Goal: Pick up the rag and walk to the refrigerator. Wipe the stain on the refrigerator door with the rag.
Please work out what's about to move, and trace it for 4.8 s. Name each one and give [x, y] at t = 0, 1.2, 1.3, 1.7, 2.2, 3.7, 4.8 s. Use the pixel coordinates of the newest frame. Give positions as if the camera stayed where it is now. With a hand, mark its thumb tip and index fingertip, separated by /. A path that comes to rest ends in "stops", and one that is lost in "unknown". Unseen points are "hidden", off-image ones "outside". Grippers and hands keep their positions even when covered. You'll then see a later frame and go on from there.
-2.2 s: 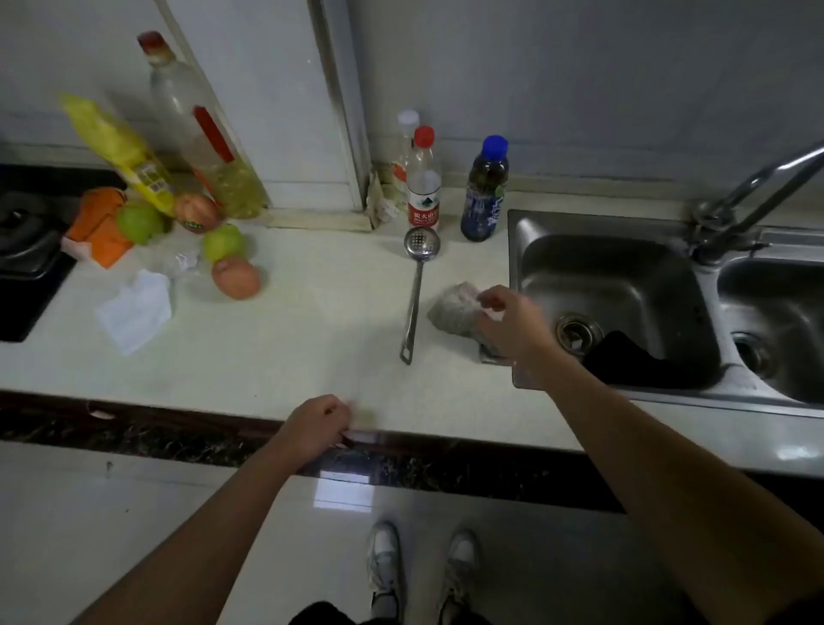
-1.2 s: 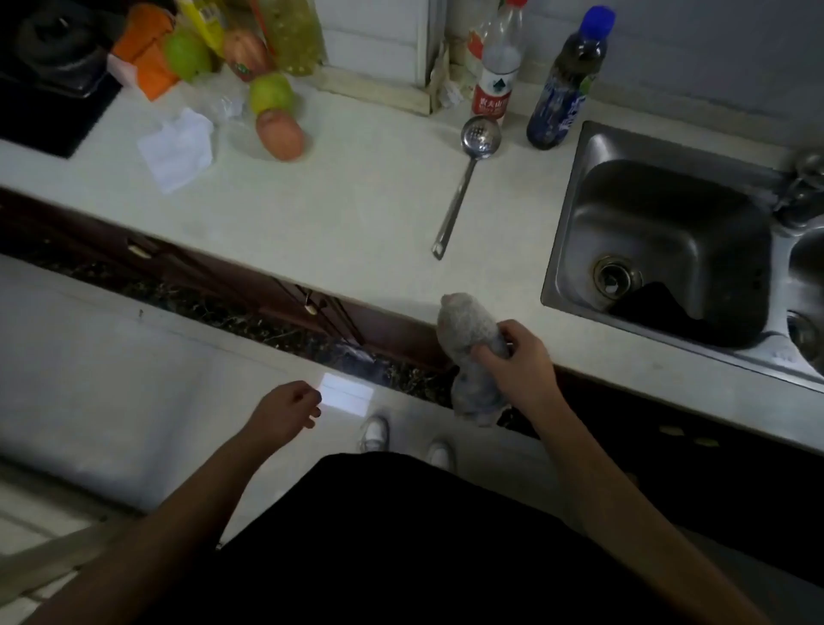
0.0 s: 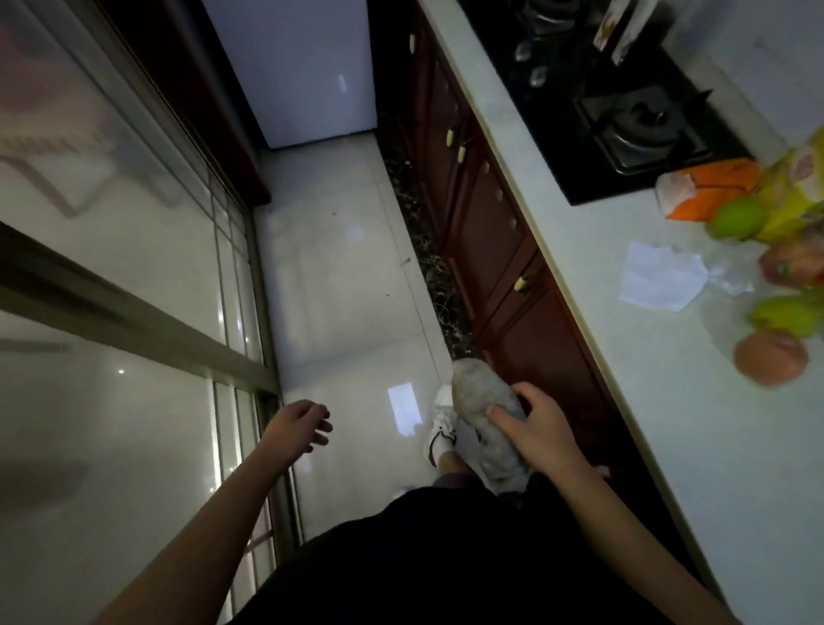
gray rag: [489, 423] [354, 78] [355, 67] outside outside outside outside
left hand: [320, 413]/[329, 424] [260, 122]/[262, 126] [257, 111]/[260, 116] [224, 90]/[230, 90] [222, 25]/[226, 25] outside outside
right hand: [487, 408]/[499, 401] [352, 70]/[360, 70] [351, 61]/[359, 63] outside outside outside outside

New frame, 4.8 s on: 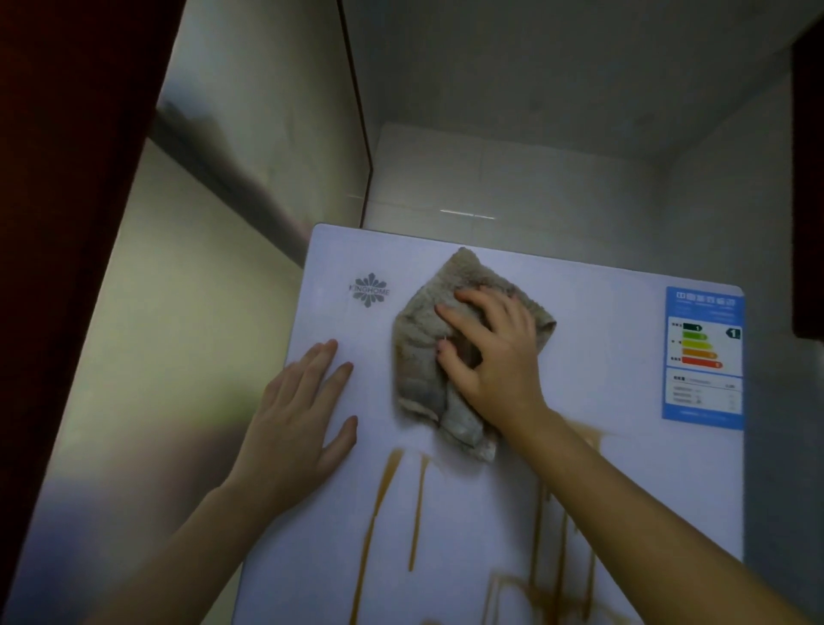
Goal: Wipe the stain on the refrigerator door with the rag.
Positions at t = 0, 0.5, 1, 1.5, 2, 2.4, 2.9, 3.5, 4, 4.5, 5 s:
gray rag: [461, 350] [457, 352] [462, 367] [468, 391] [466, 424] [531, 396] [457, 328] [400, 321] [397, 339] [424, 438] [507, 381]
left hand: [350, 417]/[341, 366] [349, 418]/[342, 365] [351, 418]/[342, 364] [351, 419]/[341, 363] [352, 419]/[341, 363] [352, 419]/[341, 361] [353, 417]/[341, 360] [339, 429]/[328, 377] stops
right hand: [444, 338]/[444, 307] [423, 356]/[441, 305] [421, 381]/[449, 315] [436, 398]/[453, 345] [431, 434]/[449, 375] [492, 391]/[522, 346] [420, 330]/[446, 279] [368, 332]/[373, 273] [374, 360]/[366, 299] [399, 459]/[389, 398] [474, 382]/[498, 335]

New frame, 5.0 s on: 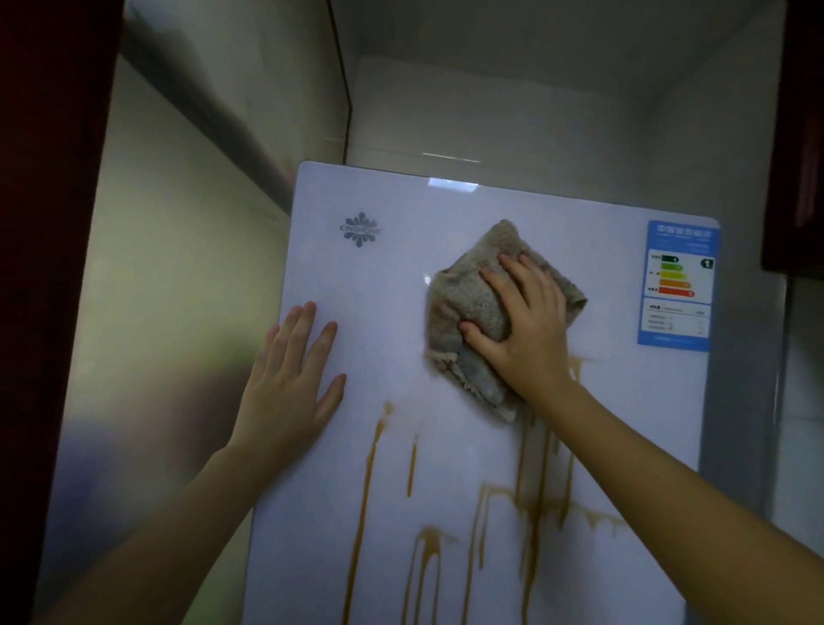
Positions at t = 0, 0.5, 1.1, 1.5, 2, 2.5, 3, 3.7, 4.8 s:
gray rag: [496, 316] [495, 346] [484, 313] [475, 316] [473, 314] [469, 321] [466, 333] [462, 326] [419, 288]
right hand: [465, 317]/[487, 272] [487, 321]/[487, 284] [484, 282]/[495, 249] [491, 287]/[481, 255] [462, 302]/[478, 257] [461, 313]/[471, 269] [458, 321]/[476, 277] [457, 317]/[471, 274] [411, 278]/[413, 233]

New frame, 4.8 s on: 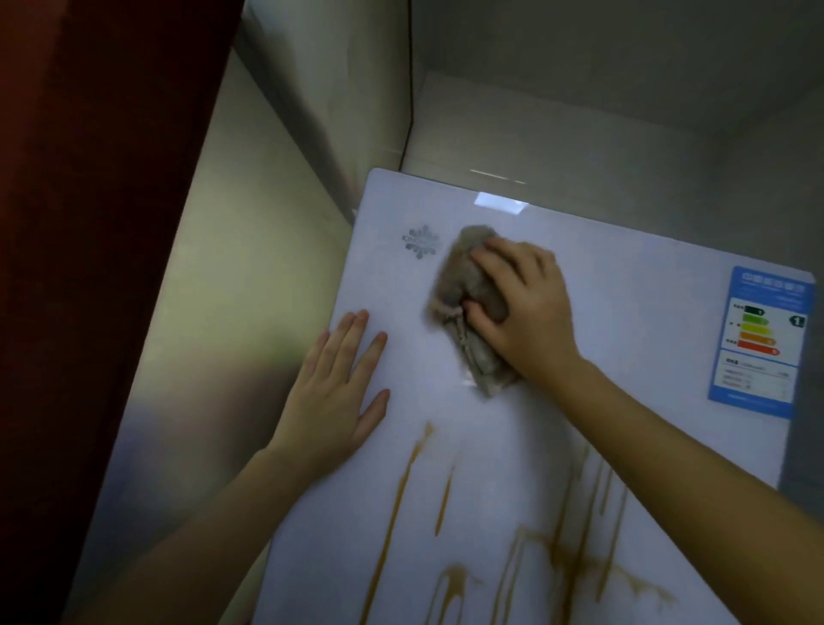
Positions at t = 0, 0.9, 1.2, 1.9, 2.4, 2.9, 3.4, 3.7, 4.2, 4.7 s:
gray rag: [476, 309] [446, 252] [465, 349] [579, 404] [560, 441] [587, 476] [610, 516] [679, 445] [698, 525] [697, 551]
left hand: [383, 384]/[375, 330] [383, 385]/[375, 331] [383, 384]/[375, 330] [385, 387]/[375, 329] [413, 382]/[397, 337] [499, 393]/[484, 345] [502, 401]/[486, 357] [500, 406]/[487, 355] [508, 410]/[492, 354] [507, 413]/[491, 355]
right hand: [470, 298]/[478, 252] [438, 243]/[453, 196] [461, 337]/[458, 298] [574, 400]/[590, 352] [555, 433]/[552, 393] [580, 473]/[571, 435] [604, 507]/[592, 472] [670, 438]/[684, 393] [683, 515]/[683, 472] [686, 546]/[681, 495]

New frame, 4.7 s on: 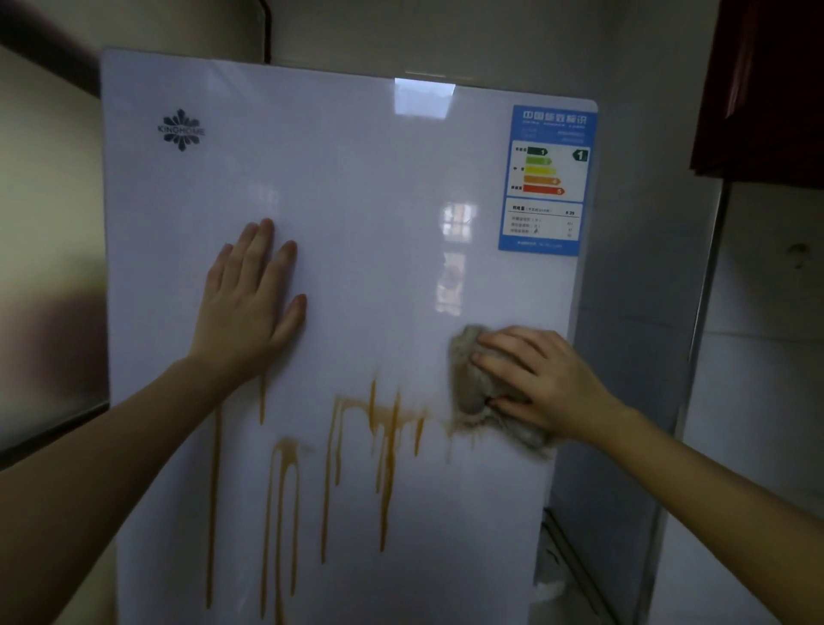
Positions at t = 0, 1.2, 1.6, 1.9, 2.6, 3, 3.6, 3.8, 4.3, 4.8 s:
gray rag: [492, 388] [405, 450] [402, 378] [349, 391] [252, 361] [243, 365] [265, 444] [271, 395] [254, 459] [230, 509]
left hand: [300, 295]/[283, 242] [297, 294]/[281, 240] [293, 293]/[280, 240] [210, 297]/[192, 255] [176, 422]/[168, 382] [171, 444]/[164, 400] stops
right hand: [486, 386]/[479, 343] [403, 447]/[409, 405] [401, 373]/[412, 330] [349, 386]/[348, 345] [251, 357]/[247, 312] [245, 359]/[235, 316] [267, 439]/[256, 401] [270, 390]/[273, 345] [252, 455]/[247, 420] [224, 506]/[213, 481]

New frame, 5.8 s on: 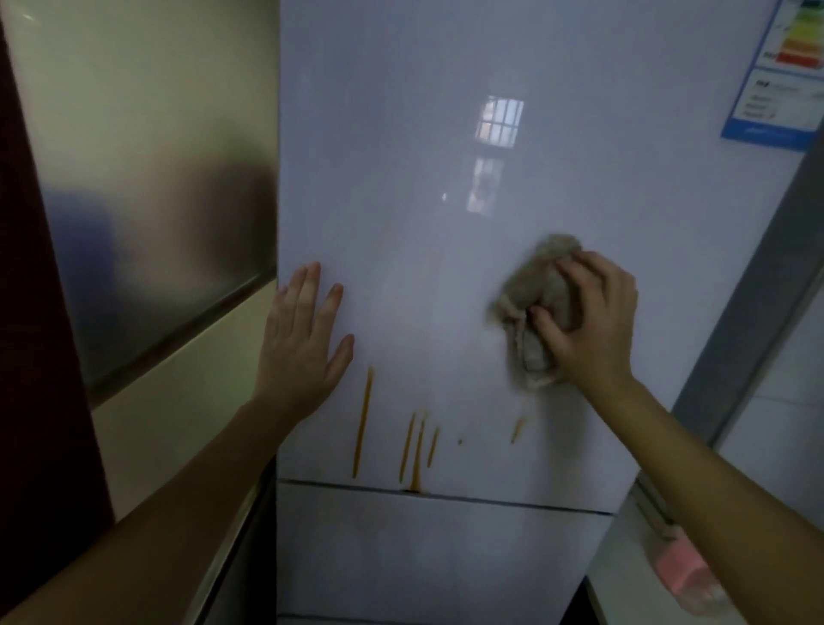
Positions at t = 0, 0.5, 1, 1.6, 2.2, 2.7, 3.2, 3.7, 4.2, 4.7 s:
gray rag: [538, 309] [535, 347] [525, 390] [525, 389] [517, 376] [443, 410] [397, 332] [527, 414] [442, 479] [395, 416]
left hand: [348, 330]/[329, 281] [349, 331]/[329, 282] [352, 333]/[330, 282] [350, 334]/[329, 283] [353, 334]/[329, 281] [351, 332]/[329, 280] [352, 333]/[329, 279] [354, 334]/[330, 283] [330, 450]/[318, 416] [332, 485]/[317, 446]
right hand: [537, 303]/[564, 262] [529, 340]/[563, 303] [519, 385]/[551, 351] [516, 383]/[550, 351] [511, 366]/[544, 333] [442, 408]/[435, 375] [396, 328]/[398, 283] [523, 408]/[545, 369] [441, 470]/[438, 444] [391, 416]/[400, 377]

